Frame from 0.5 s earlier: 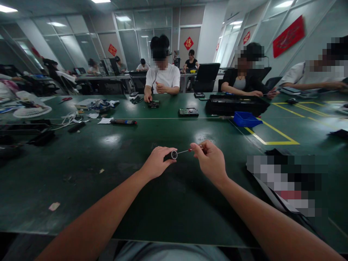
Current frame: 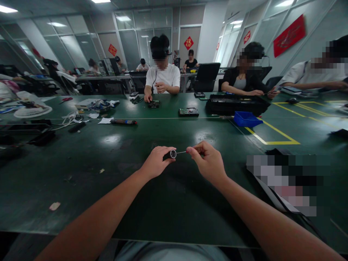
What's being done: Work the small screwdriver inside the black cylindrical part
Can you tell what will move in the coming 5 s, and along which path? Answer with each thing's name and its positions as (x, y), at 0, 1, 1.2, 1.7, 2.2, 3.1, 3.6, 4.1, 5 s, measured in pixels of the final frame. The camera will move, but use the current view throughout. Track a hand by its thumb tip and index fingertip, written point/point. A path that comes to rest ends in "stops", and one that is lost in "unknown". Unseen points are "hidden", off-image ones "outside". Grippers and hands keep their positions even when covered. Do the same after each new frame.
black cylindrical part with silver rim: (170, 154) (170, 154) (170, 155) (172, 157) (171, 155) (170, 155) (170, 155) (171, 156) (164, 146)
left hand: (174, 159)/(176, 149) (174, 159)/(176, 150) (174, 159)/(176, 149) (176, 162)/(179, 152) (176, 160)/(177, 150) (175, 160)/(177, 150) (174, 159)/(177, 150) (174, 161)/(178, 151) (171, 146)/(171, 143)
right hand: (188, 148)/(192, 153) (192, 147)/(190, 146) (194, 143)/(191, 146) (198, 140)/(195, 145) (196, 142)/(193, 145) (193, 147)/(189, 150) (197, 141)/(193, 145) (198, 142)/(194, 145) (196, 143)/(193, 146)

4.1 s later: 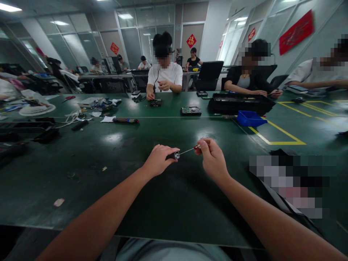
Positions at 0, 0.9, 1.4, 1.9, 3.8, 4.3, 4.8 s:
black cylindrical part with silver rim: (173, 155) (166, 145) (178, 157) (160, 147) hidden hidden (39, 151)
left hand: (177, 160)/(180, 150) (173, 145)/(174, 142) (182, 161)/(182, 157) (165, 149)/(165, 149) unknown
right hand: (201, 141)/(197, 144) (199, 142)/(196, 145) (199, 142)/(196, 145) (198, 143)/(195, 145) (195, 144)/(192, 148) (194, 145)/(192, 148) (188, 148)/(189, 147)

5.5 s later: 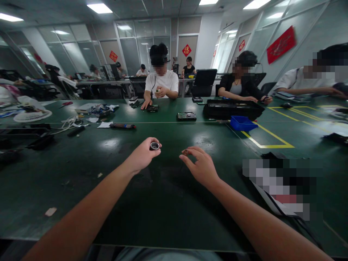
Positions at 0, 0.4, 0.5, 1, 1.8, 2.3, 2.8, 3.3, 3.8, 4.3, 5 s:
small screwdriver: (185, 152) (184, 155) (183, 155) (181, 160) (186, 154) (186, 153) (186, 154) (185, 155) (184, 156) (185, 156) (188, 152)
black cylindrical part with silver rim: (154, 146) (171, 163) (171, 162) (168, 159) stops
left hand: (160, 150)/(160, 145) (172, 165)/(179, 161) (171, 165)/(178, 159) (171, 162)/(174, 156) (172, 163)/(175, 155) stops
right hand: (181, 155)/(182, 155) (180, 158)/(180, 157) (180, 158)/(180, 157) (177, 162)/(177, 160) (188, 152)/(187, 152) (189, 151)/(188, 150) (189, 150)/(188, 150) (184, 153)/(190, 158) (184, 157)/(184, 155) (189, 152)/(184, 150) (193, 145)/(190, 149)

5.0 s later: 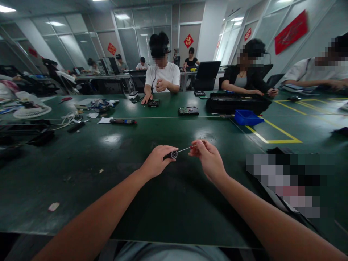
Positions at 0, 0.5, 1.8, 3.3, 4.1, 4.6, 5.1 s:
right hand: (197, 139)/(193, 144) (195, 140)/(192, 143) (191, 145)/(190, 146) (192, 144)/(190, 145) (199, 138)/(196, 142) (193, 142)/(191, 147) (191, 146)/(189, 149)

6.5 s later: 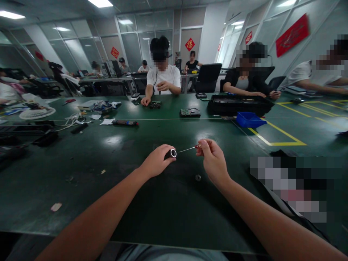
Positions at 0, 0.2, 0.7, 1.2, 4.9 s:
small screwdriver: (195, 147) (199, 141) (200, 141) (202, 140) (197, 145)
black cylindrical part with silver rim: (171, 154) (171, 152) (198, 178) (195, 175) hidden
small round metal insert: (198, 178) (198, 178) (207, 181) hidden hidden
left hand: (175, 159)/(176, 151) (174, 156)/(176, 147) (204, 183)/(204, 176) (199, 180)/(197, 176) unknown
right hand: (202, 141)/(198, 143) (206, 139)/(204, 138) (207, 140)/(204, 138) (209, 139)/(205, 138) (202, 141)/(198, 141)

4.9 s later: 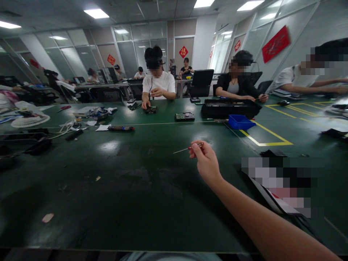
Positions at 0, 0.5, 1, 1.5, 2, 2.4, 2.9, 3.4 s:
small screwdriver: (189, 148) (189, 148) (188, 150) (189, 154) (188, 155) (186, 153) (185, 154) (182, 157)
black cylindrical part with silver rim: hidden hidden (42, 156) (151, 151) (168, 164) (168, 161) stops
right hand: (194, 144)/(191, 145) (193, 144)/(190, 145) (191, 145)/(188, 147) (191, 145)/(190, 152) (191, 146)/(189, 150) (189, 147)/(188, 149) (186, 150)/(189, 155) (182, 157)/(186, 159)

